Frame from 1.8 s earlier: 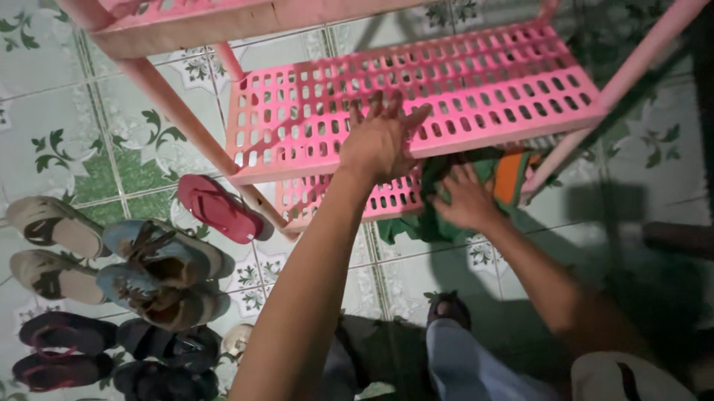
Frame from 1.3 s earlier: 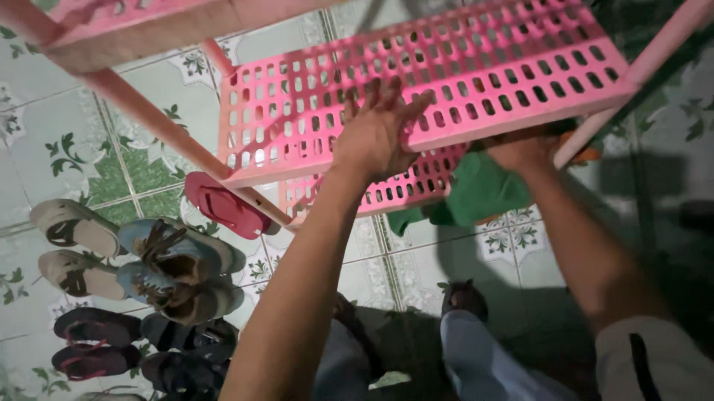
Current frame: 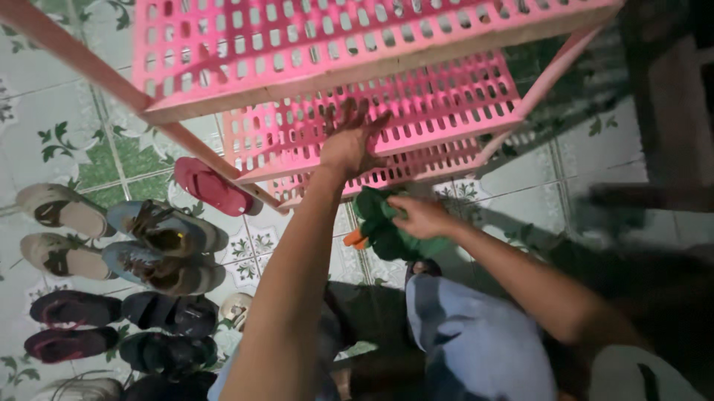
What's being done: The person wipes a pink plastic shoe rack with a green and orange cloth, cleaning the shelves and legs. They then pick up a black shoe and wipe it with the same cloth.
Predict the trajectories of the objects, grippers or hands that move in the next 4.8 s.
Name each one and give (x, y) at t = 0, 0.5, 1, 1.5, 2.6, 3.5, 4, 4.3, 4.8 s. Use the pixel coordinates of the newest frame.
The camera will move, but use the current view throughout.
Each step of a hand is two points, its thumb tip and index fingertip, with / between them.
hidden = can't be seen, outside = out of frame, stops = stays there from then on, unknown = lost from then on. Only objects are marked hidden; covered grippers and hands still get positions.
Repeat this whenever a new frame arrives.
green and orange cloth: (390, 226) (411, 216) (407, 219) (363, 271) (154, 282) (188, 297) (195, 261) (187, 244) (282, 227)
black lace-up shoe: (170, 389) (170, 389) (170, 389) (170, 389) (170, 389) (212, 329) (200, 343) (164, 316) (169, 229)
left hand: (388, 170)/(388, 112) (385, 182)/(381, 136) (365, 192)/(362, 167) (295, 277)/(297, 255) (138, 371)/(135, 361) (256, 333)/(249, 329) (171, 358)/(174, 348) (105, 385)/(105, 372) outside
right hand: (396, 222)/(392, 205) (406, 203)/(411, 179) (408, 205)/(405, 184) (380, 276)/(366, 229) (177, 269)/(135, 260) (197, 279)/(171, 272) (199, 247)/(191, 232) (192, 232)/(174, 206) (288, 206)/(270, 159)

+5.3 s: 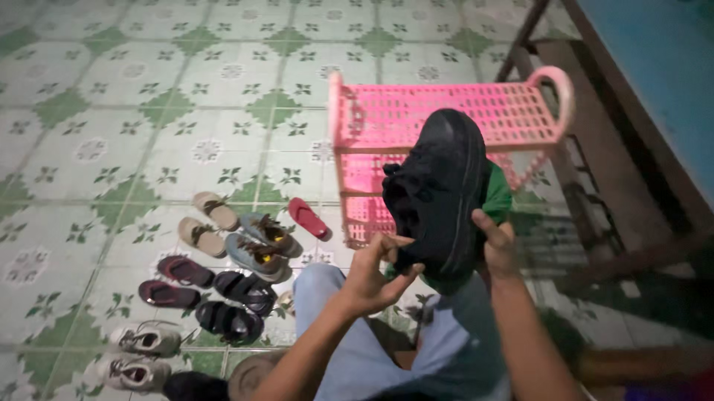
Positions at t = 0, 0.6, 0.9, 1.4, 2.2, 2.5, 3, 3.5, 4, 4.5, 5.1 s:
green and orange cloth: (492, 200) (494, 215) (473, 219) (437, 207) (484, 161) (445, 187) (435, 197) (454, 202) (430, 185) (437, 175) (389, 232)
black lace-up shoe: (438, 192) (444, 202) (419, 206) (392, 217) (398, 220) (389, 227) (384, 214) (384, 233) (379, 222) (381, 225) (372, 186)
left hand: (419, 266)/(393, 255) (386, 179)/(416, 172) (354, 192)/(388, 177) (361, 204)/(398, 193) (350, 230)/(383, 200) (350, 232)/(386, 198) (342, 224)/(375, 189) (341, 235)/(373, 209) (346, 215)/(378, 189) (344, 215)/(372, 190) (326, 196)/(365, 178)
right hand: (476, 211)/(465, 195) (467, 235)/(476, 220) (495, 225)/(479, 209) (403, 270)/(408, 229) (486, 140)/(500, 104) (431, 195)/(432, 159) (430, 222)/(420, 197) (435, 163)/(437, 133) (410, 213)/(403, 190) (423, 183)/(426, 144) (383, 285)/(374, 267)

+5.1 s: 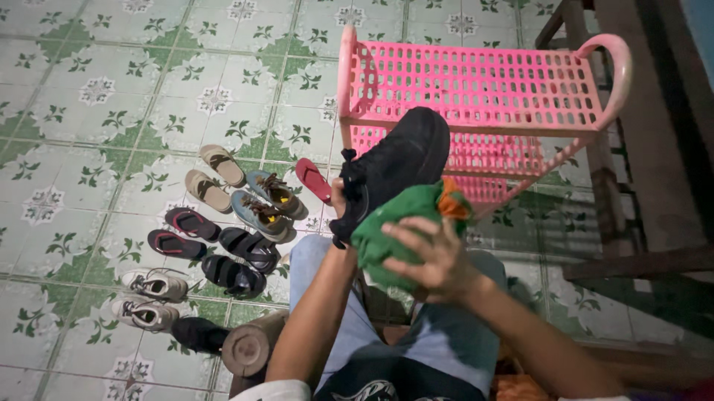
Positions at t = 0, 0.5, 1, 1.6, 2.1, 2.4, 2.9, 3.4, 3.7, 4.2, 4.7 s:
green and orange cloth: (407, 223) (462, 165) (448, 188) (483, 182) (420, 201) (404, 206) (421, 182) (398, 213) (403, 217) (403, 230) (455, 186)
black lace-up shoe: (393, 173) (402, 221) (386, 224) (407, 224) (392, 187) (399, 179) (388, 193) (404, 167) (420, 162) (392, 177) (390, 215)
left hand: (341, 180)/(383, 164) (358, 205)/(389, 184) (355, 208)/(391, 184) (366, 225)/(395, 206) (348, 190)/(379, 172) (350, 184)/(383, 166) (352, 177)/(386, 160) (348, 180)/(386, 169) (341, 192)/(381, 182) (344, 166)/(389, 159) (358, 193)/(381, 182)
right hand: (397, 279)/(389, 260) (453, 167)/(454, 138) (434, 224)/(423, 195) (455, 138)/(456, 123) (403, 234)/(404, 208) (411, 240)/(396, 212) (398, 217)/(392, 190) (355, 278)/(341, 249) (333, 245)/(324, 226) (401, 276)/(385, 266) (424, 145)/(436, 129)

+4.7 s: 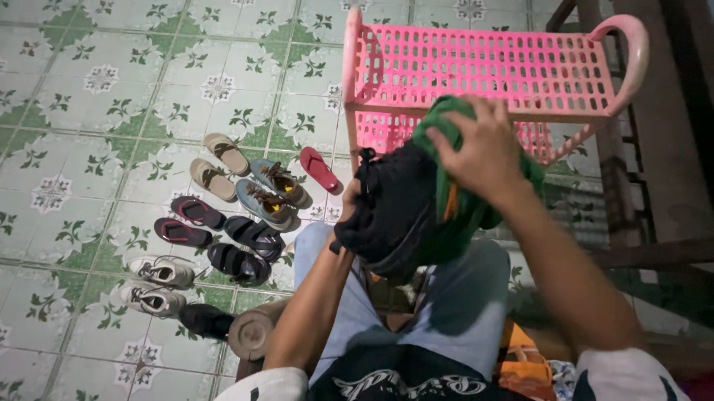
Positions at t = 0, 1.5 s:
black lace-up shoe: (396, 206) (422, 174)
left hand: (364, 184)/(387, 173) (384, 149)/(401, 150)
right hand: (432, 136)/(444, 120) (465, 144)/(470, 133)

